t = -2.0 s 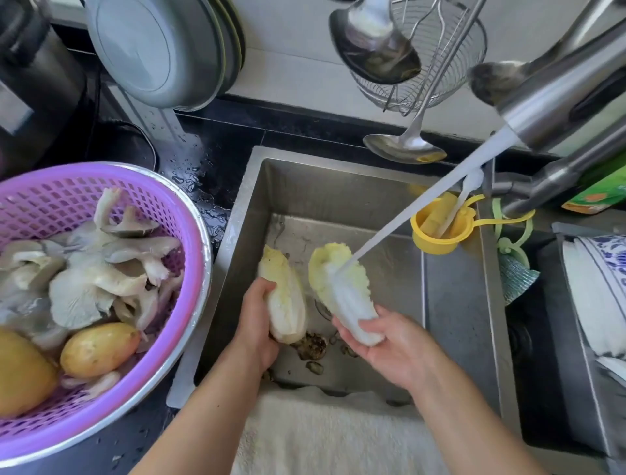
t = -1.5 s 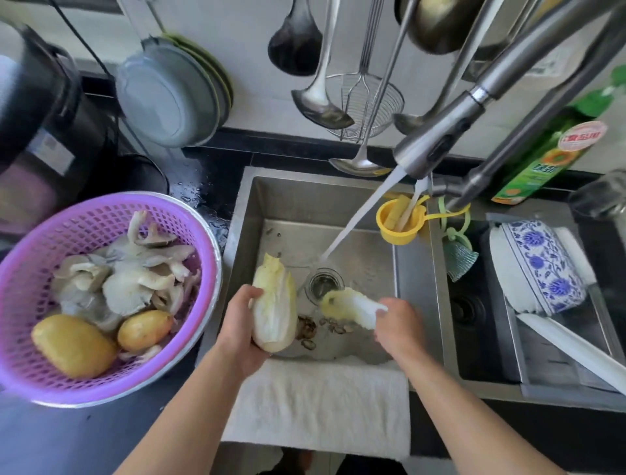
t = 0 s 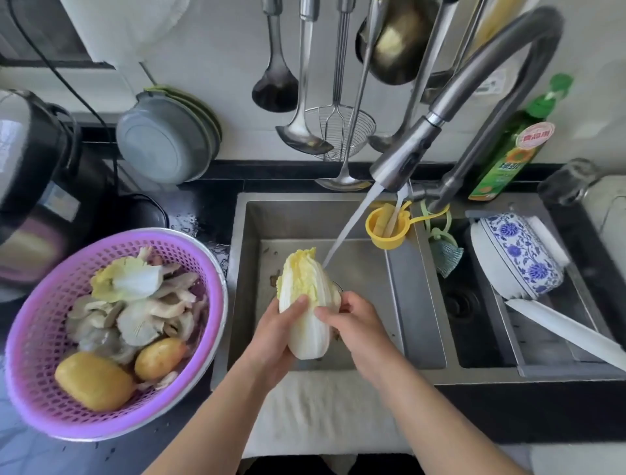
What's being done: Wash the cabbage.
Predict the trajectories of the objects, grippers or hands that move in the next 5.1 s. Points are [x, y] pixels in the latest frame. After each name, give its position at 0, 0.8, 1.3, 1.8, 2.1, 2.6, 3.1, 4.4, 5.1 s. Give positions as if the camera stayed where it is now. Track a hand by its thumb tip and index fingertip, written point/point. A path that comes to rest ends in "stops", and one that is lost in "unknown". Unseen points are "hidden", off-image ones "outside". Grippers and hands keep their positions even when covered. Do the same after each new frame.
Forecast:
baby napa cabbage head: [307, 304] [279, 284] [290, 297] [299, 320] [302, 326] [300, 329] [279, 283] [303, 316] [281, 303]
long cabbage leaf: hidden [319, 280] [314, 284] [303, 277] [317, 297] [317, 299] [317, 307] [322, 308] [313, 278]
left hand: [306, 296]/[313, 290] [294, 277]/[285, 287] [288, 291]/[284, 272] [306, 271]/[316, 290] [311, 292]/[316, 299] [307, 291]/[310, 306] [296, 290]/[299, 293] [307, 288]/[312, 287] [277, 293]/[282, 284]
right hand: [316, 310]/[323, 307] [312, 288]/[309, 278] [316, 302]/[316, 293] [309, 307]/[302, 307] [317, 281]/[321, 262] [305, 262]/[311, 257] [311, 290]/[304, 293] [307, 279]/[308, 285] [311, 270]/[308, 271]

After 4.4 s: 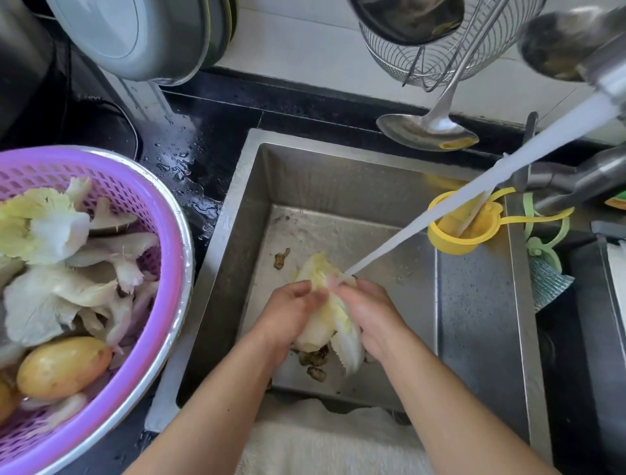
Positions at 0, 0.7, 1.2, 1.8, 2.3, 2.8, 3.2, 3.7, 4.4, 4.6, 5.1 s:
baby napa cabbage head: [311, 328] [282, 303] [268, 349] [316, 286] [324, 278] [315, 294] [310, 290] [310, 284] [330, 288] [307, 285] [321, 286]
long cabbage leaf: [337, 313] [334, 271] [209, 203] [17, 298] stops
bunch of cabbage leaves: hidden hidden hidden hidden hidden hidden [354, 265] [375, 293] [362, 280] [386, 294] [363, 289]
left hand: [324, 287]/[332, 288] [279, 287]/[289, 275] [265, 322]/[285, 315] [301, 275]/[331, 278] [345, 272]/[315, 275] [321, 285]/[336, 283] [310, 280]/[329, 275] [308, 275]/[322, 272] [334, 278]/[332, 274] [305, 266]/[312, 269] [298, 260]/[338, 267]
right hand: [326, 276]/[326, 283] [336, 265]/[331, 264] [209, 255]/[189, 228] [322, 285]/[314, 279] [323, 292]/[341, 279] [323, 286]/[316, 283] [335, 275]/[333, 275] [355, 296]/[352, 293] [331, 293]/[334, 277] [348, 295]/[357, 289] [341, 287]/[336, 280]

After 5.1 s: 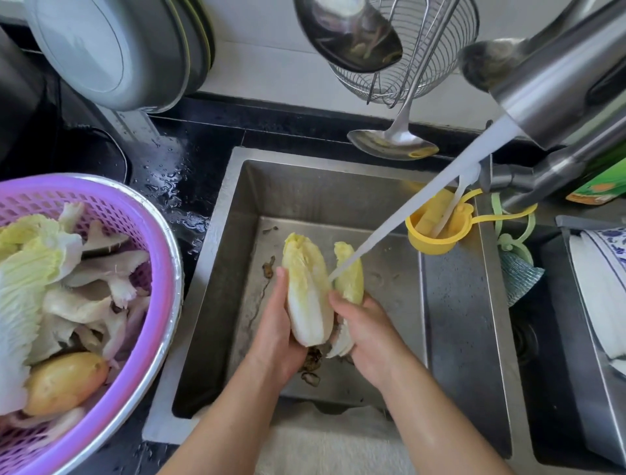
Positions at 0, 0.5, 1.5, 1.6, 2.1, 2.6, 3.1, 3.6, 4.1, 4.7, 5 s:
baby napa cabbage head: [307, 291] [318, 290] [298, 283] [284, 282] [287, 284] [289, 285] [303, 285] [284, 287] [308, 283] [316, 289] [326, 293]
bunch of cabbage leaves: [347, 292] [345, 282] [339, 289] [348, 298] [371, 299] [369, 302] [340, 290] [376, 294] [346, 290] [360, 290] [362, 291]
left hand: [284, 268]/[322, 272] [313, 282]/[317, 280] [298, 279]/[297, 279] [279, 278]/[281, 276] [271, 280]/[291, 276] [286, 273]/[300, 273] [310, 279]/[313, 274] [266, 270]/[290, 266] [310, 275]/[315, 273] [297, 283]/[320, 280] [306, 282]/[324, 294]
right hand: [326, 291]/[322, 284] [315, 295]/[322, 283] [317, 315]/[316, 302] [319, 310]/[322, 302] [334, 307]/[343, 292] [340, 313]/[347, 303] [318, 296]/[327, 280] [352, 315]/[359, 303] [312, 296]/[327, 279] [335, 290]/[336, 280] [323, 303]/[338, 285]

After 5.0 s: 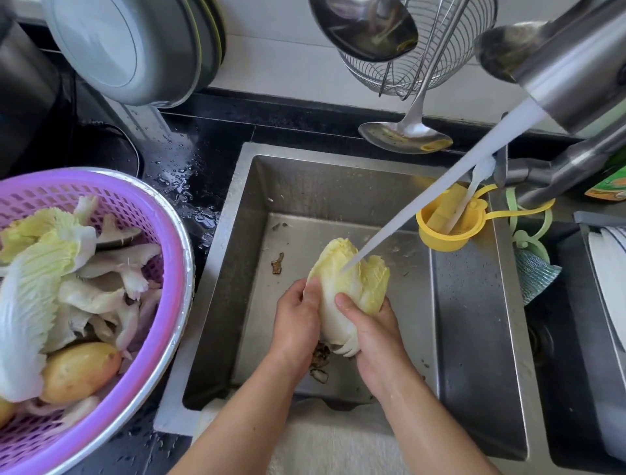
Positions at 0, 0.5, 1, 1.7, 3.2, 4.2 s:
baby napa cabbage head: [335, 289] [320, 288] [312, 281] [307, 286] [322, 280] [283, 285]
bunch of cabbage leaves: [372, 287] [362, 287] [372, 274] [399, 287] [358, 274] [402, 286]
left hand: [315, 278]/[333, 289] [307, 273]/[334, 276] [325, 277]/[306, 266] [291, 260]/[318, 267] [334, 281]/[325, 273] [266, 269]/[273, 269]
right hand: [332, 299]/[348, 281] [335, 291]/[343, 274] [354, 283]/[376, 269] [376, 312]/[381, 301] [325, 283]/[345, 271] [388, 321]/[388, 296]

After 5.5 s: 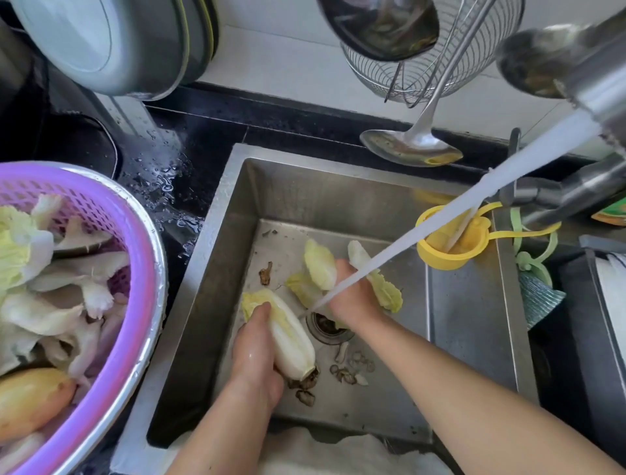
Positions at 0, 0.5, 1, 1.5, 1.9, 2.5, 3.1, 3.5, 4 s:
baby napa cabbage head: [282, 333] [287, 333] [299, 325] [303, 308] [286, 309] [309, 315] [312, 298] [326, 302] [379, 292]
bunch of cabbage leaves: [322, 266] [312, 268] [372, 268] [382, 282] stops
small pale cabbage leaf: hidden hidden hidden hidden [364, 309] [365, 335] [367, 362] stops
left hand: [268, 302]/[272, 308] [276, 302]/[287, 305] [301, 301]/[298, 303] [312, 301]/[300, 295] [280, 293]/[275, 288] [311, 296]/[314, 292] [298, 294]/[291, 272] [293, 301]/[280, 282] [278, 314]/[285, 297]
right hand: [325, 285]/[327, 282] [328, 289]/[328, 275] [353, 278]/[359, 265] [335, 301]/[324, 311] [376, 302]/[366, 305] [314, 301]/[300, 306] [332, 303]/[320, 312] [344, 316]/[327, 313] [385, 309]/[373, 290]

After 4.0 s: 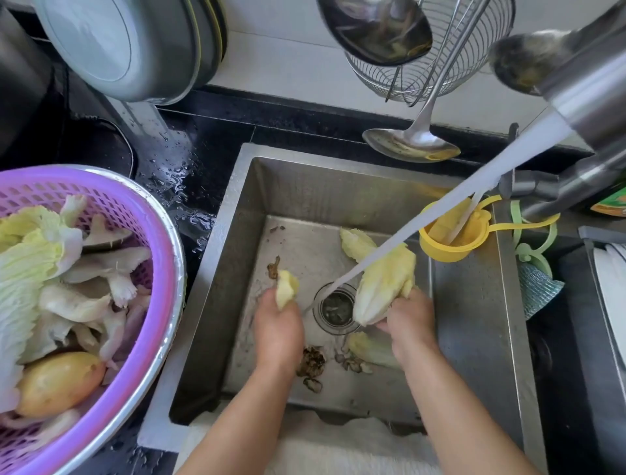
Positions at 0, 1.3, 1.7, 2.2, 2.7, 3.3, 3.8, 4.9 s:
baby napa cabbage head: [383, 283] [295, 292] [276, 292] [313, 307] [306, 302] [315, 297] [312, 301] [300, 281]
narrow yellow cabbage leaf: [286, 290] [263, 289] [243, 289] [281, 290] [277, 292] [288, 288] [287, 286] [275, 280]
yellow-tipped cabbage leaf: hidden [384, 296] [420, 297] [401, 312] stops
small yellow cabbage leaf: hidden hidden hidden hidden [346, 284] [377, 298] stops
left hand: [287, 304]/[293, 289] [290, 282]/[282, 272] [274, 282]/[265, 270] [318, 283]/[312, 279] [317, 284]/[315, 284] [327, 289]/[328, 285] [327, 294]/[319, 281] [318, 286]/[305, 272]
right hand: [389, 299]/[377, 282] [359, 309]/[358, 295] [396, 307]/[392, 293] [373, 299]/[379, 288] [345, 295]/[338, 297] [323, 305]/[317, 298] [322, 311]/[314, 299] [334, 299]/[324, 298]

